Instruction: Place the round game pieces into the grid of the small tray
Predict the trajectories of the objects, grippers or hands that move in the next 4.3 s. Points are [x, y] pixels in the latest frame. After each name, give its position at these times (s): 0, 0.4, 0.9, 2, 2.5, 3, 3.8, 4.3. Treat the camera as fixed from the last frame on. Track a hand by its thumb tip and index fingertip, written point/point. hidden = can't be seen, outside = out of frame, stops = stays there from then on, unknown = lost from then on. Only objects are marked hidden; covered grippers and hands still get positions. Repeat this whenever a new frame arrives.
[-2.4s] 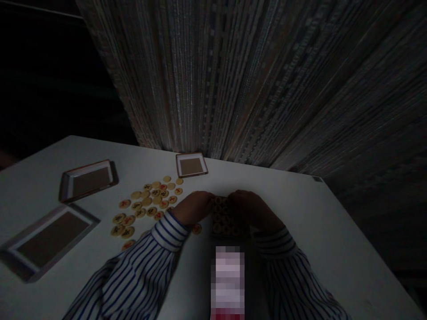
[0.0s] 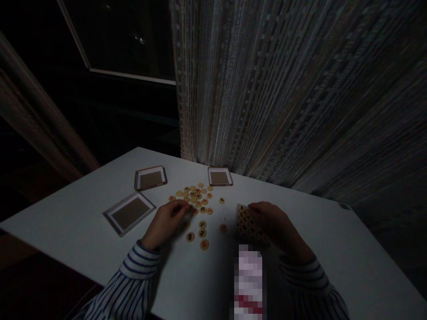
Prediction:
round wooden game piece: hidden hidden hidden [203, 206] [208, 202] [220, 209] hidden hidden
left hand: [189, 206]/[190, 208] [194, 213]/[197, 211] [201, 214]/[202, 209] [203, 209]/[206, 204] [208, 207]/[209, 200] [222, 214]/[224, 204] [244, 229]/[246, 219] [251, 232]/[255, 230]
right hand: [251, 211]/[246, 209] [242, 214]/[238, 211] [227, 213]/[225, 209] [227, 213]/[223, 208] [229, 213]/[225, 208] [236, 215]/[231, 210] [250, 224]/[246, 224] [257, 234]/[252, 230]

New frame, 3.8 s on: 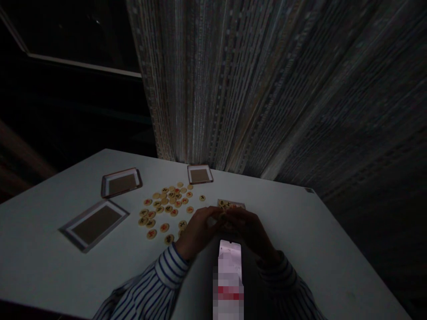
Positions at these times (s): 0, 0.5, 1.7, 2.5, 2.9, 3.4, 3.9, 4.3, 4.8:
left hand: [222, 222]/[224, 213] [229, 224]/[233, 222] [215, 210]/[215, 209] [218, 214]/[218, 212] stops
right hand: [226, 217]/[223, 217] [234, 225]/[230, 222] [247, 219]/[245, 212] [242, 205]/[239, 200] [238, 206]/[236, 203] stops

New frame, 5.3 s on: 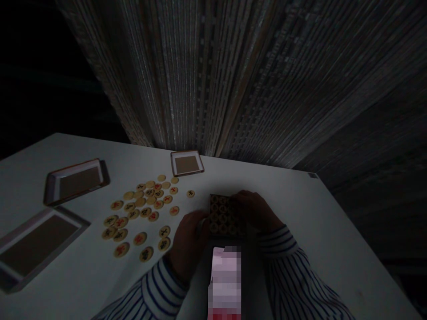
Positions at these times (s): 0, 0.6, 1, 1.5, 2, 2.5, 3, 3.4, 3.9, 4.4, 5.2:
round wooden game piece: [191, 194] [191, 194] [191, 194] [191, 194] [191, 194] [191, 194] [191, 194] [191, 194] [191, 194] [191, 194] [206, 184]
left hand: [206, 220]/[209, 215] [206, 221]/[209, 216] [209, 223]/[210, 215] [208, 237]/[211, 216] [206, 233]/[210, 217] [205, 232]/[210, 217] [206, 230]/[206, 215] [188, 206]/[192, 206] [186, 193]/[186, 193] [189, 195]/[186, 194] [208, 188]/[207, 184]
right hand: [233, 202]/[229, 201] [234, 201]/[230, 199] [241, 200]/[235, 194] [247, 233]/[244, 206] [240, 235]/[232, 216] [241, 235]/[232, 217] [252, 228]/[250, 212] [259, 211]/[253, 210] [248, 194]/[242, 193] [242, 183]/[236, 182] [240, 186]/[234, 183]

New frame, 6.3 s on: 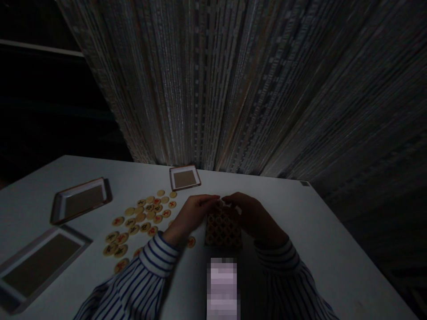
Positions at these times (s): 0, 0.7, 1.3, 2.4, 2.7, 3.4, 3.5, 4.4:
left hand: [220, 201]/[224, 200] [223, 204]/[224, 204] [218, 201]/[218, 199] [208, 201]/[209, 198] [209, 202]/[209, 199] stops
right hand: [225, 208]/[220, 203] [224, 211]/[220, 205] [229, 211]/[226, 206] [237, 215]/[235, 212] [237, 215]/[235, 212] [238, 215]/[234, 212] [238, 215]/[234, 213] [233, 214]/[235, 213]

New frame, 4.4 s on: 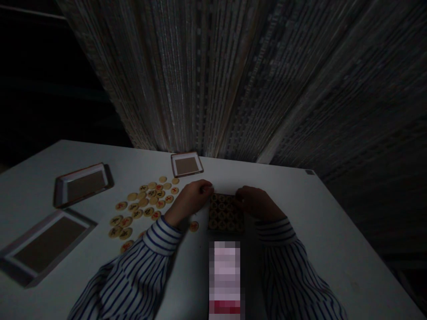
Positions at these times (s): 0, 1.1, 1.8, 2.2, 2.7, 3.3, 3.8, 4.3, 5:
left hand: [213, 189]/[213, 188] [207, 227]/[205, 209] [208, 231]/[210, 216] [208, 231]/[210, 216] [189, 215]/[192, 213] [161, 175]/[161, 172] [170, 167]/[170, 174] [171, 167]/[173, 173] [167, 163]/[173, 161]
right hand: [236, 200]/[238, 200] [248, 234]/[244, 215] [244, 231]/[238, 218] [245, 232]/[238, 218] [249, 208]/[244, 203] [218, 170]/[214, 173] [200, 170]/[202, 166] unknown

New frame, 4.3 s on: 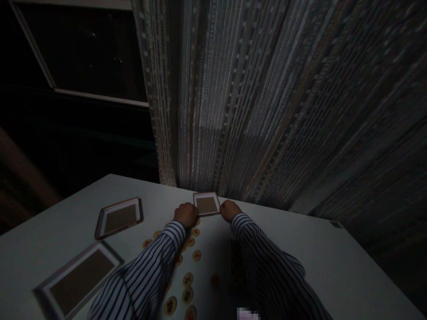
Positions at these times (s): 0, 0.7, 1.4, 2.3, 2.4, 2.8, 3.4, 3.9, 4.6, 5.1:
small square printed box lid: [207, 204] [210, 200] [241, 229] [250, 241] [250, 242] [243, 243] [240, 256] [239, 257] [242, 256] [243, 256]
left hand: [196, 207]/[195, 213] [197, 205]/[200, 203] [224, 242]/[222, 229] [224, 249]/[222, 239] [223, 247]/[221, 238] [214, 242]/[216, 233] [217, 243]/[223, 238] [221, 250]/[218, 240] [225, 254]/[217, 236] [226, 253]/[217, 233]

